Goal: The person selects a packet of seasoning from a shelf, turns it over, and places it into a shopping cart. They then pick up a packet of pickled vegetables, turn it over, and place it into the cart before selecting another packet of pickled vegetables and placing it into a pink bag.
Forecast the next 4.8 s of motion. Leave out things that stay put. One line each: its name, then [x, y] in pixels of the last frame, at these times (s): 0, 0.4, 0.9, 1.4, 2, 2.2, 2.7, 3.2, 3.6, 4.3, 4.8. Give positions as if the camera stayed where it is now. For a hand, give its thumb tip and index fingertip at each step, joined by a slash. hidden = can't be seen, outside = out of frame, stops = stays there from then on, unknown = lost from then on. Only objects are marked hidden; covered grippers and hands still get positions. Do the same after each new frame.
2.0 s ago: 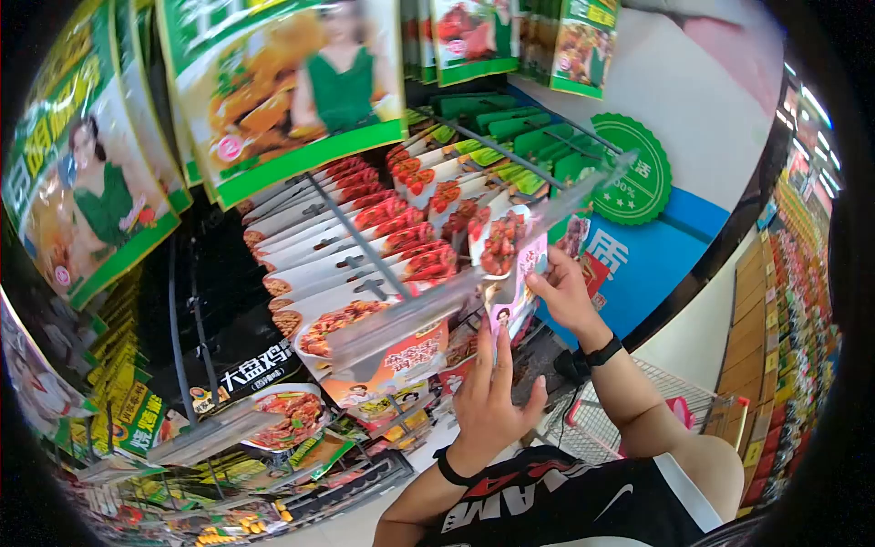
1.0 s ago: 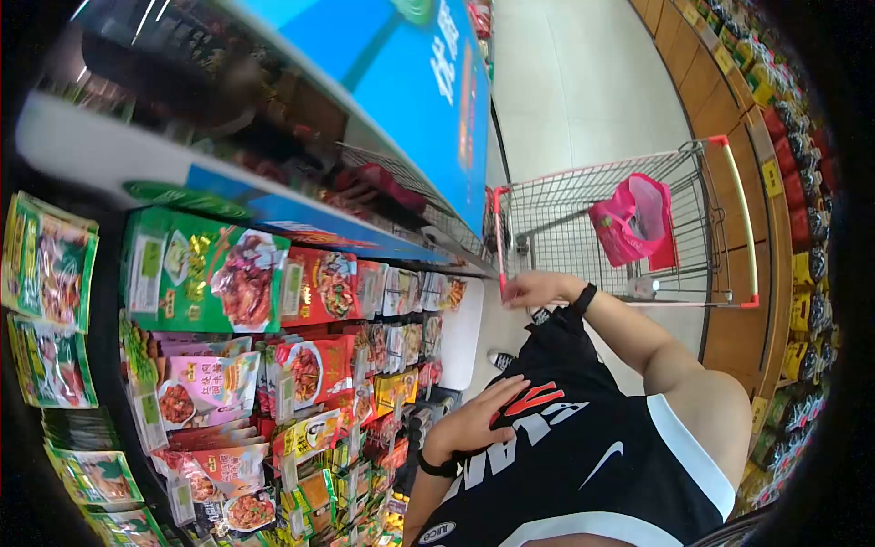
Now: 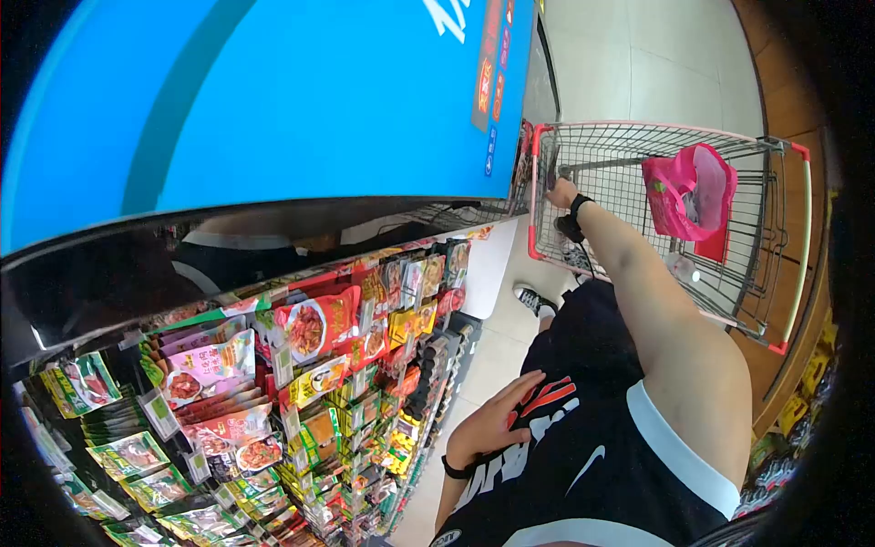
pink seasoning packet: [551, 167] [560, 205] [423, 349] [369, 357] [321, 397] [306, 405] [305, 390] [271, 401] [241, 387] [210, 375] [219, 381]
left hand: [540, 438]/[541, 374] [521, 396]/[517, 361] [485, 359]/[443, 316] [412, 380]/[401, 353] [358, 467]/[325, 410] [380, 493]/[329, 443] [383, 474]/[328, 432] [314, 437]/[311, 425] [285, 427]/[275, 413] [255, 414]/[246, 397] [259, 414]/[249, 397]
right hand: [544, 193]/[556, 194] [554, 210]/[560, 217] [447, 384]/[438, 370] [399, 386]/[386, 363] [349, 407]/[328, 371] [337, 412]/[328, 399] [338, 416]/[331, 355] [288, 428]/[263, 377] [263, 398]/[254, 371] [227, 380]/[216, 353] [226, 379]/[215, 356]

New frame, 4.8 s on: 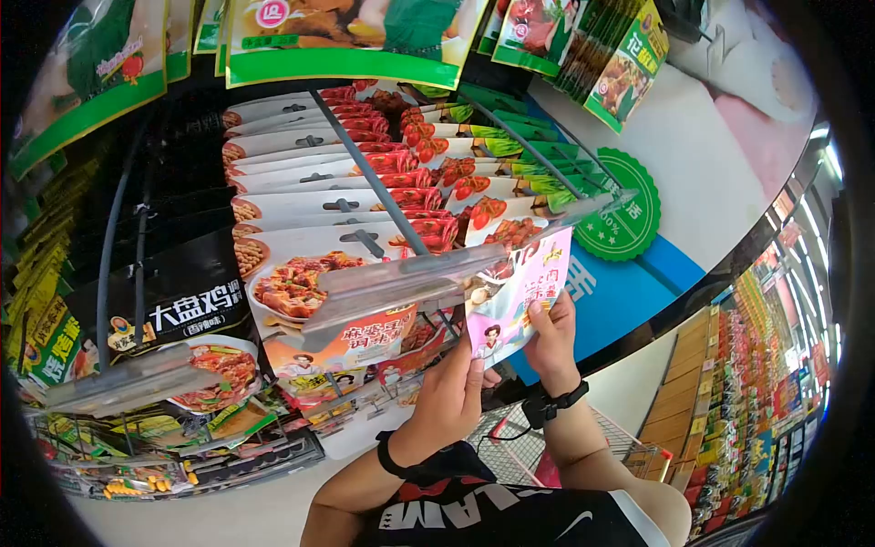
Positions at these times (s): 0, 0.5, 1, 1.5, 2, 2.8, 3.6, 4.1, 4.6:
pink seasoning packet: [517, 290] [518, 288] [479, 249] [479, 249] [479, 249] [479, 249] [479, 249] hidden hidden
wire shopping cart with red trim: [567, 451] [567, 451] [567, 451] [567, 451] [567, 451] [595, 466] [602, 457] [616, 433] [631, 404]
left hand: [480, 358]/[487, 332] [485, 362]/[489, 331] [523, 449]/[488, 393] [533, 510]/[547, 475] [535, 530]/[550, 505] [531, 482]/[543, 461] [548, 472]/[537, 463] [576, 445]/[565, 437] [599, 413]/[590, 408]
right hand: [532, 301]/[531, 277] [536, 300]/[532, 277] [495, 317]/[523, 277] [456, 292]/[482, 244] [518, 388]/[531, 367] [562, 511]/[567, 507] [587, 504]/[584, 507] [602, 486]/[598, 485] [625, 452]/[624, 454]

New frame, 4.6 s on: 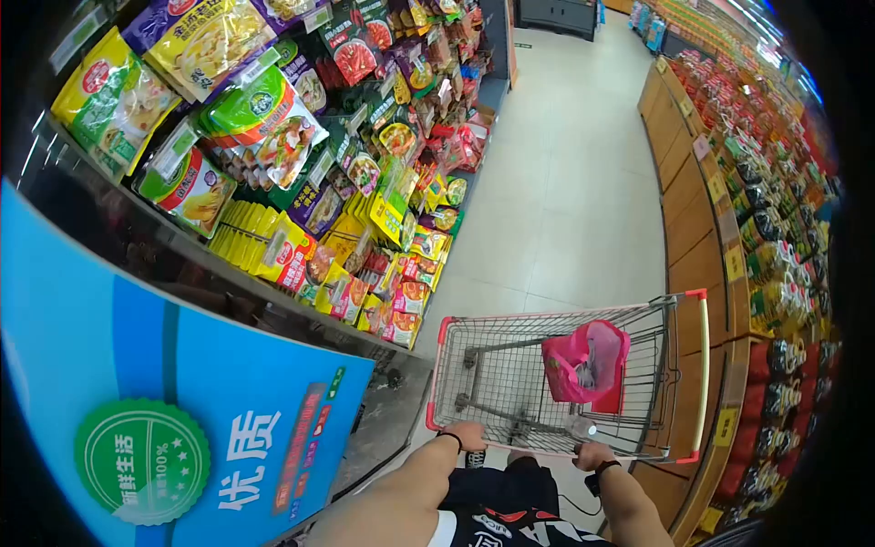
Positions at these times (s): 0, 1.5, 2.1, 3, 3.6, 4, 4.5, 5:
wire shopping cart with red trim: [563, 380] [577, 221] [576, 216] [591, 205] [602, 207] [611, 197] [621, 199] [624, 193]
left hand: [485, 446]/[478, 433] [534, 292]/[521, 291] [536, 285]/[524, 283] [545, 279]/[529, 280] [538, 278]/[525, 281] [544, 269]/[529, 271] [556, 259]/[544, 258] [559, 246]/[550, 244]
right hand: [574, 462]/[580, 457] [610, 286]/[610, 281] [613, 278]/[615, 277] [616, 273]/[619, 274] [610, 272]/[615, 271] [619, 255]/[620, 256] [609, 234]/[610, 235] [609, 220]/[610, 222]

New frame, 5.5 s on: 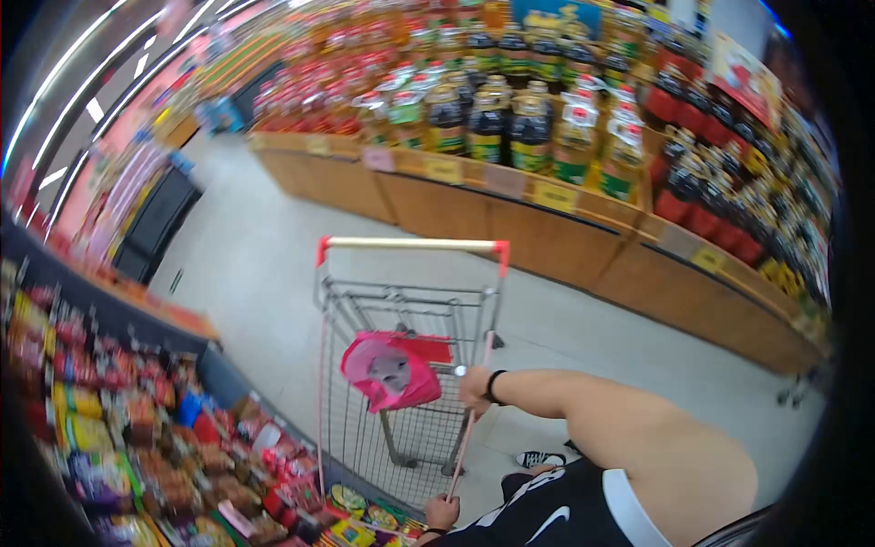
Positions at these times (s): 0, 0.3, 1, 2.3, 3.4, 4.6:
wire shopping cart with red trim: [399, 383] [370, 379] [309, 353] [292, 390] [406, 453] [418, 449]
left hand: [456, 497]/[451, 500] [440, 490]/[436, 493] [416, 466]/[412, 472] [407, 463]/[402, 466] [549, 513]/[534, 517] unknown
right hand: [479, 416]/[479, 401] [459, 412]/[463, 393] [423, 375]/[427, 360] [408, 368]/[411, 357] [487, 425]/[476, 415] [480, 411]/[473, 396]

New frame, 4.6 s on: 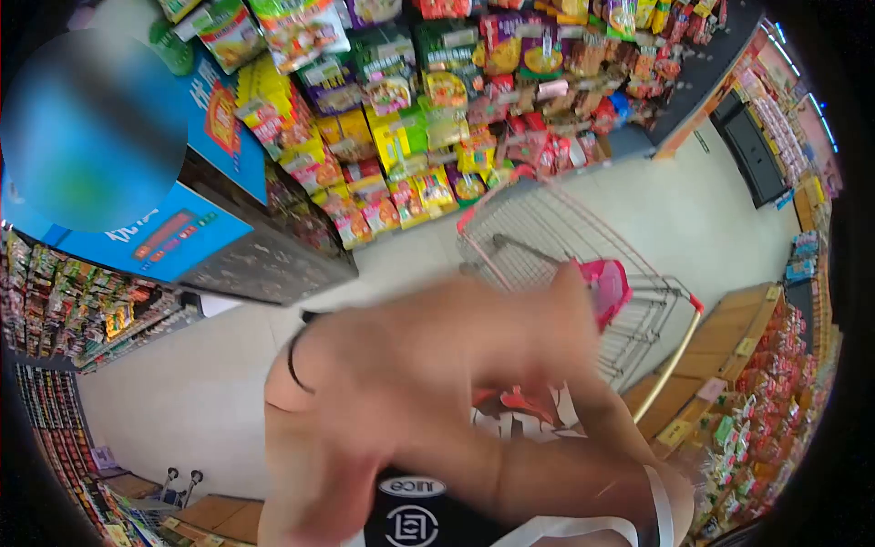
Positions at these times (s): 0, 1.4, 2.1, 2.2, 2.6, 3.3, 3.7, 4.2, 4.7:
wire shopping cart with red trim: [581, 280] [490, 163] stops
left hand: outside/[655, 416] [306, 244]/[302, 238] [230, 46]/[212, 46] [223, 43]/[208, 42] [222, 36]/[200, 50] [226, 27]/[208, 45] [224, 34]/[205, 50] [220, 34]/[204, 47] [214, 40]/[195, 51]
right hand: [540, 333]/[549, 336] [348, 196]/[346, 175] [243, 2]/[242, 5] outside/[242, 3] [259, 0]/[250, 10] outside outside outside outside

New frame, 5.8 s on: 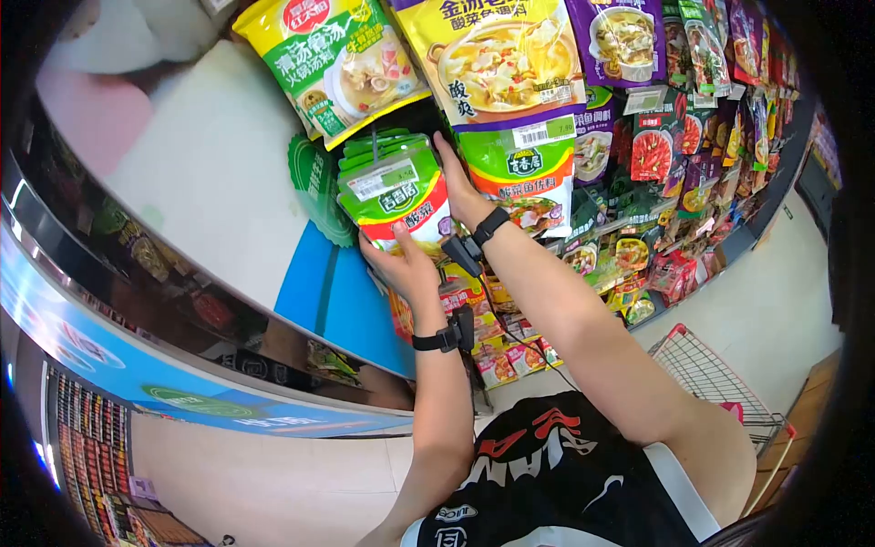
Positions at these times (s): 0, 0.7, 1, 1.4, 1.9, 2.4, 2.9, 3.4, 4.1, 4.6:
green pickled vegetable packet: [403, 212] [408, 214] [412, 212] [404, 211] [407, 208] [423, 248] [490, 350] [462, 442] [569, 434] [636, 426]
left hand: [397, 224]/[362, 227] [395, 231]/[375, 227] [400, 226]/[381, 224] [397, 225]/[380, 226] [405, 233]/[387, 236] [406, 261]/[389, 258] [460, 354]/[454, 347] [430, 447]/[425, 432] [558, 449]/[556, 424] [633, 444]/[633, 431]
right hand: [435, 135]/[402, 155] [445, 191]/[445, 165] [444, 216]/[456, 173] [441, 218]/[440, 197] [454, 234]/[448, 196] [469, 265]/[463, 227] [416, 204]/[394, 176] [401, 206]/[388, 189] [584, 445]/[580, 437] [664, 446]/[689, 419]

